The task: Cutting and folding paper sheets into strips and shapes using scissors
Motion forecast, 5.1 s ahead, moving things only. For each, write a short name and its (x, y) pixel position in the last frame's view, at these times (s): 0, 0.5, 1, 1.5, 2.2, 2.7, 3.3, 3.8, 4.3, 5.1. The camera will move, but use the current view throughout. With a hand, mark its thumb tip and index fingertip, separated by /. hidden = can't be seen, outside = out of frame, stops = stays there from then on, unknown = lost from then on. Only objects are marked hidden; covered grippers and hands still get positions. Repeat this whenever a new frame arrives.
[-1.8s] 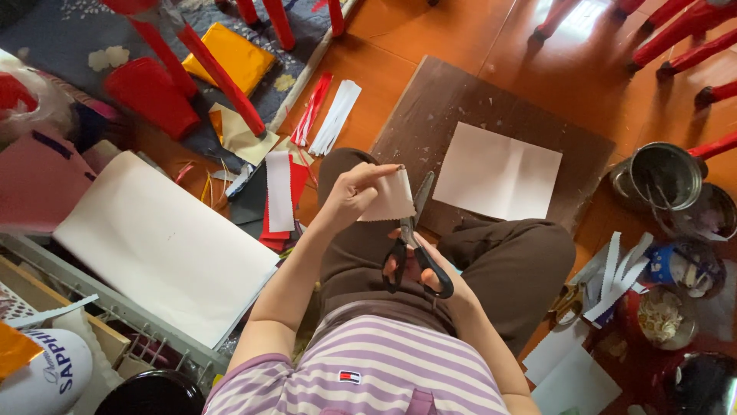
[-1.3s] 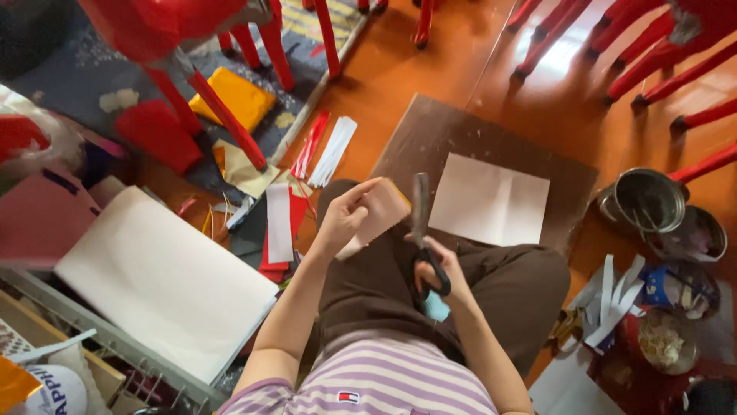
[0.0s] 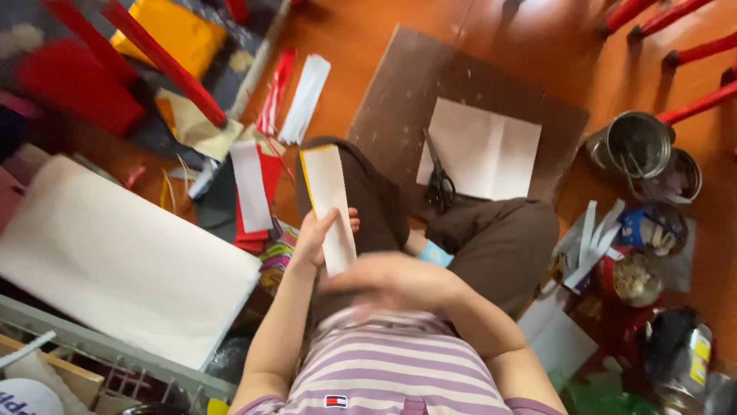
stack of white-backed yellow strips: (329, 207) (338, 209) (341, 204) (340, 206) (340, 207) (347, 212) (342, 212) (349, 214) (359, 213) (361, 212)
left hand: (338, 209)/(341, 205) (353, 210)/(344, 205) (343, 205)/(342, 206) (330, 206)/(330, 201) (337, 208)/(335, 210) (335, 209)/(342, 206) (316, 196)/(316, 192) (319, 205)/(327, 212) (347, 205)/(349, 208) (348, 199)/(331, 183)
right hand: (361, 313)/(346, 293) (462, 410)/outside (352, 217)/(363, 218) (362, 208)/(363, 213) (360, 226)/(347, 208) (343, 227)/(352, 205) (378, 210)/(368, 194) (363, 207)/(363, 197) (365, 208)/(364, 203) (364, 214)/(374, 170)

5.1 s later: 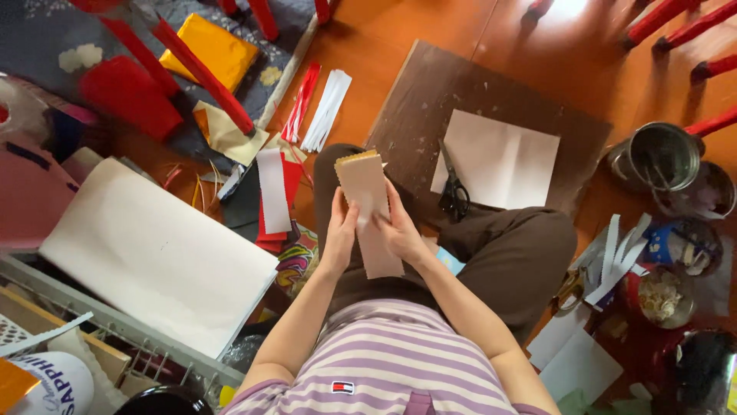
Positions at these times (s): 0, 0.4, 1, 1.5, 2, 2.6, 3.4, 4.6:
stack of white-backed yellow strips: (370, 213) (356, 228) (371, 230) (376, 235) (380, 240) (389, 233) (382, 206) (385, 176)
left hand: (357, 200)/(342, 186) (356, 192)/(362, 184) (358, 194)/(386, 201) (378, 194)/(400, 211) (385, 201)/(407, 213) (402, 221)/(412, 223) (390, 208)/(390, 212) (375, 163)/(386, 169)
right hand: (372, 216)/(383, 174) (361, 230)/(366, 209) (385, 195)/(382, 185) (394, 197)/(392, 191) (405, 198)/(407, 198) (412, 196)/(415, 183) (400, 198)/(401, 195) (407, 171)/(410, 169)

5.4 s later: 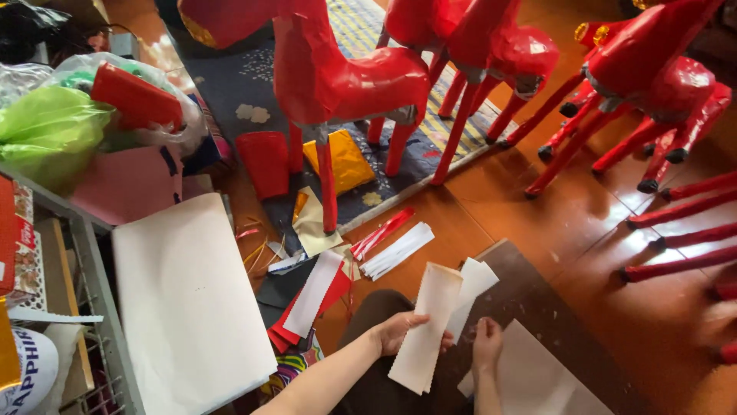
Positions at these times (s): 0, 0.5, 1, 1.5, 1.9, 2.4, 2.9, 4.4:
black-handled pinking scissors: (483, 387) (483, 387) (483, 387) (483, 387) (483, 387) (484, 378) (493, 371) (526, 390)
stack of white-backed yellow strips: (426, 327) (458, 340) (445, 363) (465, 365) outside outside stops
left hand: (431, 314)/(448, 332) (472, 324)/(482, 329) (471, 319)/(479, 304) (469, 309)/(485, 313) (469, 356)/(470, 354) (450, 363)/(454, 358) (470, 377)/(467, 365) (512, 326)/(518, 313)
right hand: (482, 318)/(481, 318) (472, 373)/(471, 366) (461, 394)/(454, 396) (485, 403)/(482, 399) outside (474, 400)/(500, 373) (484, 406)/(496, 374) outside/(533, 402)

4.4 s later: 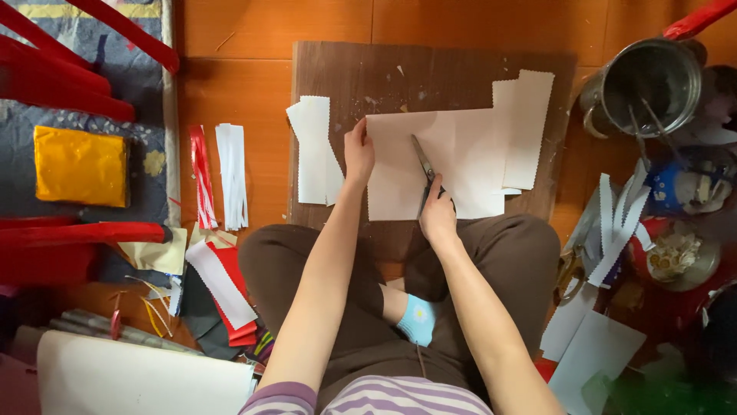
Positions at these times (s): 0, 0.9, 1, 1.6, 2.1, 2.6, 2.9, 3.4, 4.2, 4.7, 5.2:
black-handled pinking scissors: (428, 173) (428, 175) (428, 176) (442, 184) (442, 184) (442, 184) (442, 184) (442, 184) (438, 178) (401, 276) (397, 259)
left hand: (372, 137)/(369, 118) (378, 171)/(366, 158) (386, 187)/(371, 176) (361, 196)/(372, 196) (366, 205)/(371, 198) (372, 204)/(372, 199) (372, 201)/(373, 198) (360, 206)/(356, 197) (382, 208)/(374, 201) stops
right hand: (433, 210)/(441, 175) (434, 212)/(441, 176) (433, 212)/(440, 177) (373, 375)/(349, 349) outside (380, 218)/(383, 218) (380, 218)/(389, 220) (384, 218)/(388, 204) (433, 210)/(449, 177) (401, 278)/(401, 264) (383, 263)/(385, 258)

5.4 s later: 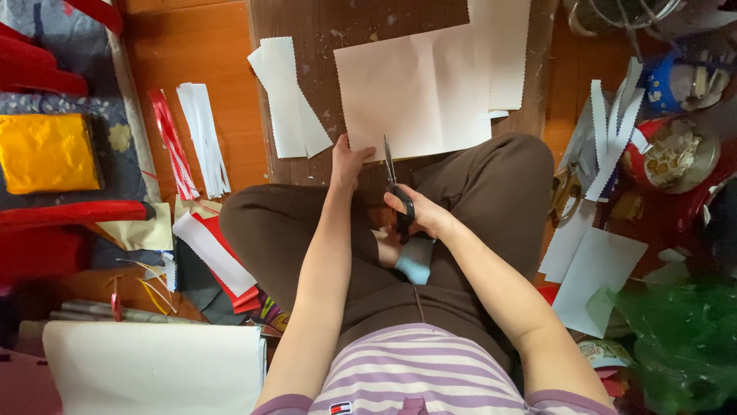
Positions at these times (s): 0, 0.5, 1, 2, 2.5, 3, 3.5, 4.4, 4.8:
black-handled pinking scissors: (395, 189) (393, 185) (389, 171) (382, 123) (381, 108) (382, 102) (402, 106) (392, 136) (376, 152)
folded white-backed yellow sheet: (412, 93) (414, 95) (414, 95) (415, 93) (418, 97) (421, 95) (423, 88) (408, 118) (408, 125)
yellow zigzag-edged paper strip: hidden hidden hidden hidden hidden (358, 103) (324, 15) (348, 40) (327, 26)
left hand: (376, 150)/(361, 137) (377, 150)/(361, 134) (376, 148)/(359, 130) (376, 147)/(359, 121) (375, 148)/(353, 118) (369, 144)/(341, 116) (317, 42)/(292, 12) (331, 66)/(325, 58) (349, 88)/(334, 77)
right hand: (385, 191)/(387, 189) (381, 192)/(384, 185) (373, 171)/(378, 177) (362, 132)/(375, 108) (359, 114)/(373, 91) (364, 107)/(375, 84) (384, 125)/(400, 92) (375, 155)/(385, 121) (367, 169)/(371, 134)

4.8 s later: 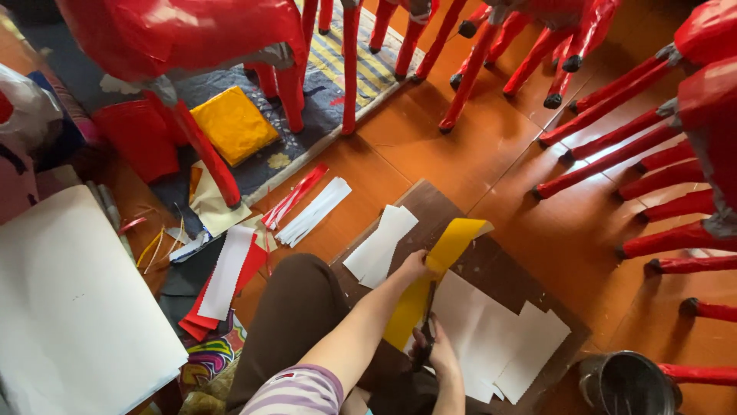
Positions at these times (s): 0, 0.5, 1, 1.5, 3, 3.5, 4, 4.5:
black-handled pinking scissors: (426, 325) (421, 345) (443, 351) (426, 363) (418, 335) (424, 332) (410, 333) (408, 327)
folded white-backed yellow sheet: (458, 331) (450, 323) (442, 281) (492, 303) stops
yellow zigzag-edged paper strip: (459, 236) (432, 242) (385, 234) (416, 261) (400, 275) (397, 277) (401, 266) (421, 220)
left hand: (441, 274)/(434, 259) (413, 265)/(410, 263) (392, 260)/(384, 257) (438, 299)/(423, 294) (428, 293)/(418, 296) (424, 296)/(410, 292) (414, 283)/(407, 276) (403, 253)/(411, 238)
right hand: (415, 328)/(432, 311) (415, 359)/(428, 333) (440, 369)/(449, 336) (426, 371)/(434, 348) (411, 332)/(412, 330) (418, 327)/(414, 326) (398, 345)/(413, 327) (396, 347)/(407, 330)

